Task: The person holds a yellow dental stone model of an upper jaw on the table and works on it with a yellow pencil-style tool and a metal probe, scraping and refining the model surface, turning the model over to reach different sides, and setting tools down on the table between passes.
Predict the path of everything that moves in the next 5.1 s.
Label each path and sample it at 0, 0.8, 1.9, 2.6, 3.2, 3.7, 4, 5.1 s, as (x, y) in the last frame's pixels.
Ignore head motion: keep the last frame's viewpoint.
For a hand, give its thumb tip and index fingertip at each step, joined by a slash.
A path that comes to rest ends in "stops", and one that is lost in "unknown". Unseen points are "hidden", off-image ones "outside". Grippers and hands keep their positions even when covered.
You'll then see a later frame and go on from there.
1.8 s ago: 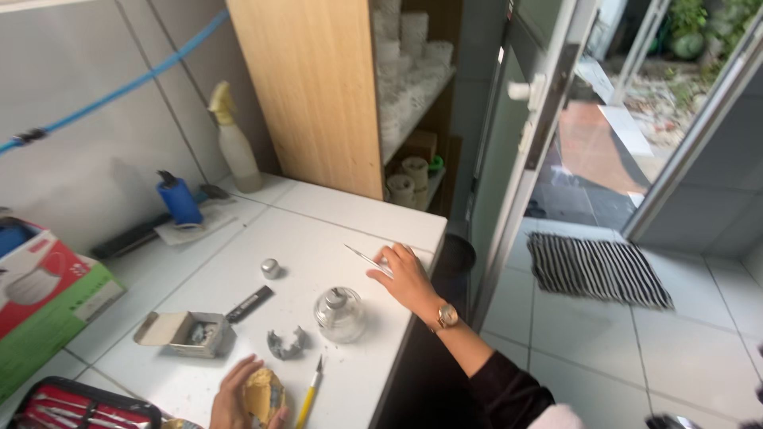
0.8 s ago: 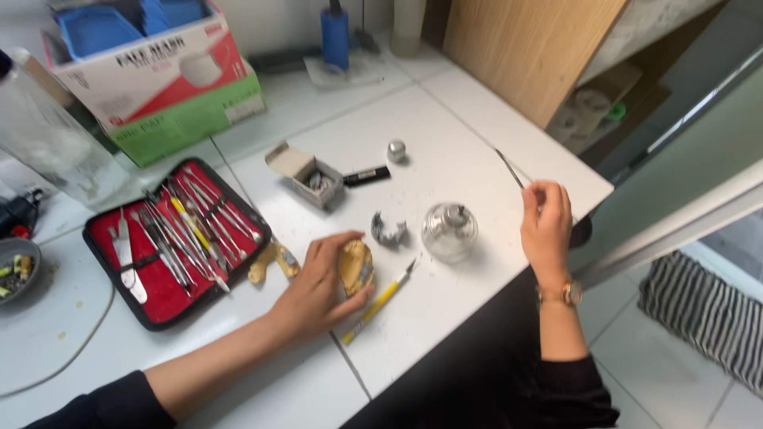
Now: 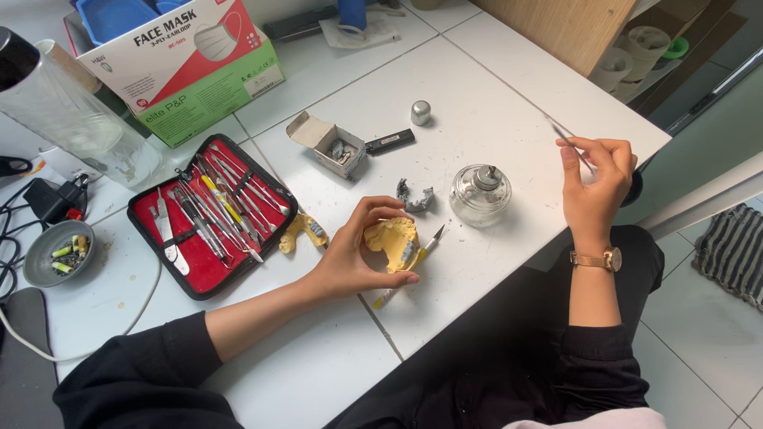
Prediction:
yellow upper-jaw dental model: (392, 243) (377, 241) (373, 241) (373, 245) (376, 240) (384, 242) stops
double-ended metal probe: (573, 148) (579, 172) (556, 184) (467, 299) (445, 243) (454, 268) (453, 269) (458, 278)
left hand: (413, 282)/(399, 205) (359, 236)/(386, 214) (384, 266)/(373, 200) (380, 273)/(377, 206) (381, 270)/(381, 204) (372, 269)/(400, 219) (371, 270)/(402, 221) (372, 272)/(395, 219)
right hand: (560, 145)/(565, 143) (563, 157)/(551, 156) (534, 174)/(544, 181) (463, 285)/(458, 288) (442, 251)/(425, 233) (419, 261)/(429, 250) (419, 263)/(429, 254) (423, 273)/(432, 267)

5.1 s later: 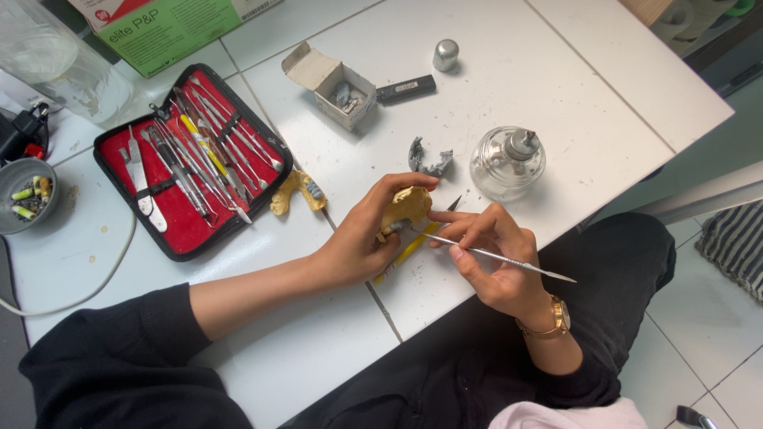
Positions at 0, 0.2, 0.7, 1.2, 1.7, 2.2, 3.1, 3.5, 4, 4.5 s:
left hand: (393, 239)/(428, 182) (394, 238)/(427, 181) (398, 239)/(426, 184) (405, 240)/(431, 185) (402, 243)/(432, 193) stops

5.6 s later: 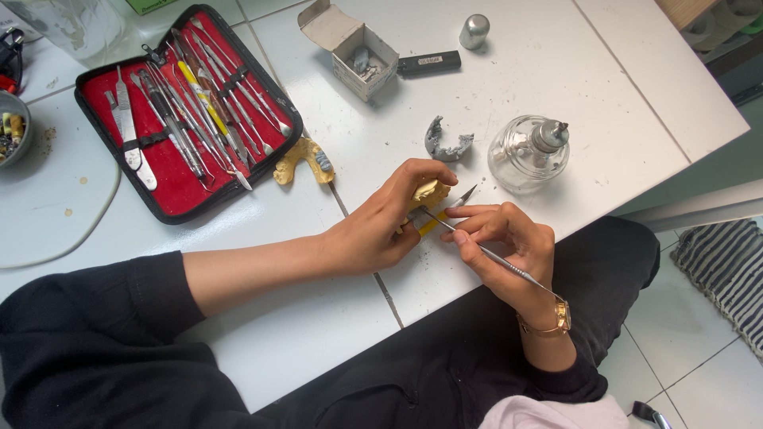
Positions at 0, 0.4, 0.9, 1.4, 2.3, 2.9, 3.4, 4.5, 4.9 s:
double-ended metal probe: (494, 256) (493, 259) (490, 275) (488, 262) (493, 266) (494, 272) (485, 265) (489, 274) (500, 269)
left hand: (405, 229)/(447, 177) (401, 231)/(443, 180) (402, 238)/(440, 188) (405, 232)/(443, 181) (407, 231)/(450, 181) (416, 228)/(450, 179) stops
right hand: (462, 236)/(477, 240) (462, 237)/(475, 241) (458, 247)/(467, 261) (460, 239)/(463, 240) (461, 237)/(469, 248) (464, 239)/(474, 250) (452, 240)/(469, 247) (454, 246)/(472, 254) (461, 245)/(477, 253)

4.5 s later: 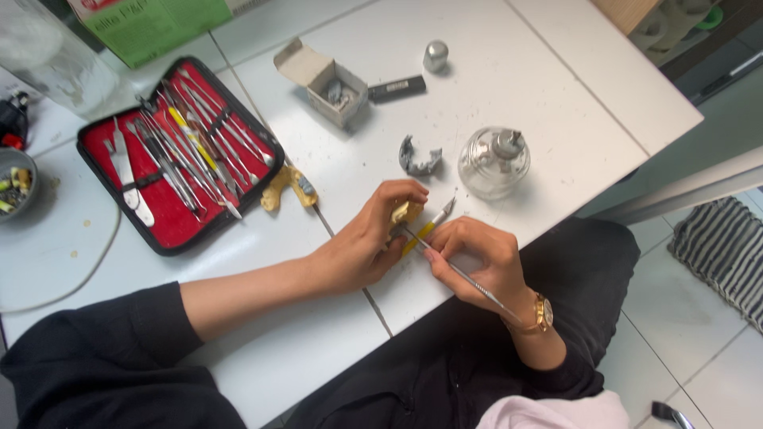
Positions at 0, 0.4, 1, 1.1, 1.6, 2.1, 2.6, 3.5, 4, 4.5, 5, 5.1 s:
double-ended metal probe: (464, 275) (474, 270) (472, 270) (475, 261) (470, 259) (469, 260) (476, 243) (461, 264) (463, 266) (465, 266) (465, 270) (466, 272)
left hand: (400, 241)/(419, 195) (398, 243)/(416, 198) (400, 241)/(415, 193) (400, 240)/(414, 192) (402, 239)/(416, 189) (401, 250)/(410, 190) (401, 247)/(405, 178) (407, 254)/(419, 197) stops
right hand: (430, 252)/(447, 258) (437, 251)/(452, 257) (438, 253)/(449, 256) (441, 247)/(455, 250) (436, 245)/(451, 249) (434, 246)/(448, 250) (450, 237)/(468, 226) (433, 248)/(443, 248) (432, 250)/(441, 249) (433, 248)/(444, 248) (436, 255)/(443, 255) (437, 254)/(447, 256)

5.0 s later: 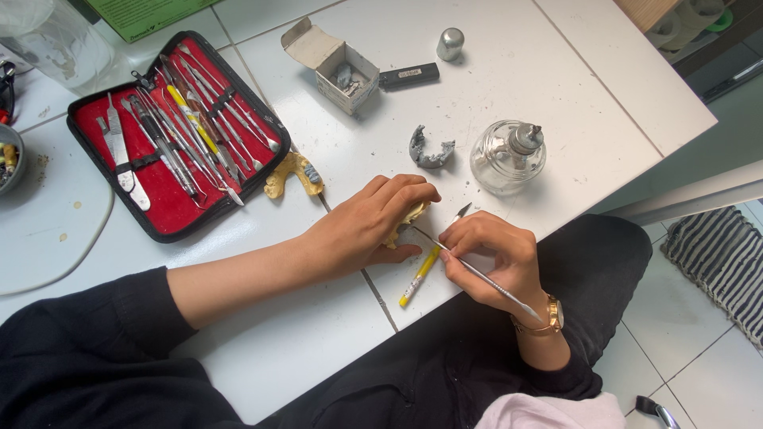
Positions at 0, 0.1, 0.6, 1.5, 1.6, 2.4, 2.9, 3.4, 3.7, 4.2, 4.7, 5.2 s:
yellow upper-jaw dental model: (405, 222) (404, 220) (404, 220) (404, 219) (404, 219) (402, 217) (379, 210) (380, 211) (387, 217) (405, 241) (406, 248) (410, 251)
double-ended metal probe: (477, 272) (478, 274) (471, 266) (473, 264) (470, 265) (478, 271) (449, 232) (416, 186) stops
yellow pencil-style carving knife: (432, 257) (432, 257) (432, 257) (432, 257) (432, 257) (432, 257) (432, 257) (419, 258) (530, 244) (463, 290) (480, 290) (474, 299)
left hand: (413, 255)/(434, 192) (412, 255)/(432, 192) (412, 254)/(432, 191) (413, 253)/(431, 191) (413, 253)/(431, 191) (412, 253)/(429, 190) (415, 256)/(382, 169) (412, 262)/(385, 171) (413, 267)/(400, 180) (412, 288)/(430, 216) (414, 290)/(432, 224) (412, 290)/(436, 227)
right hand: (447, 254)/(454, 255) (448, 253)/(458, 256) (443, 251)/(454, 253) (444, 247)/(455, 248) (439, 249)/(450, 249) (450, 253)/(458, 253) (451, 214)/(442, 203) (457, 251)/(431, 236) (487, 243)/(501, 231) (435, 272)/(452, 270) (435, 267)/(449, 258) (430, 274)/(441, 268)

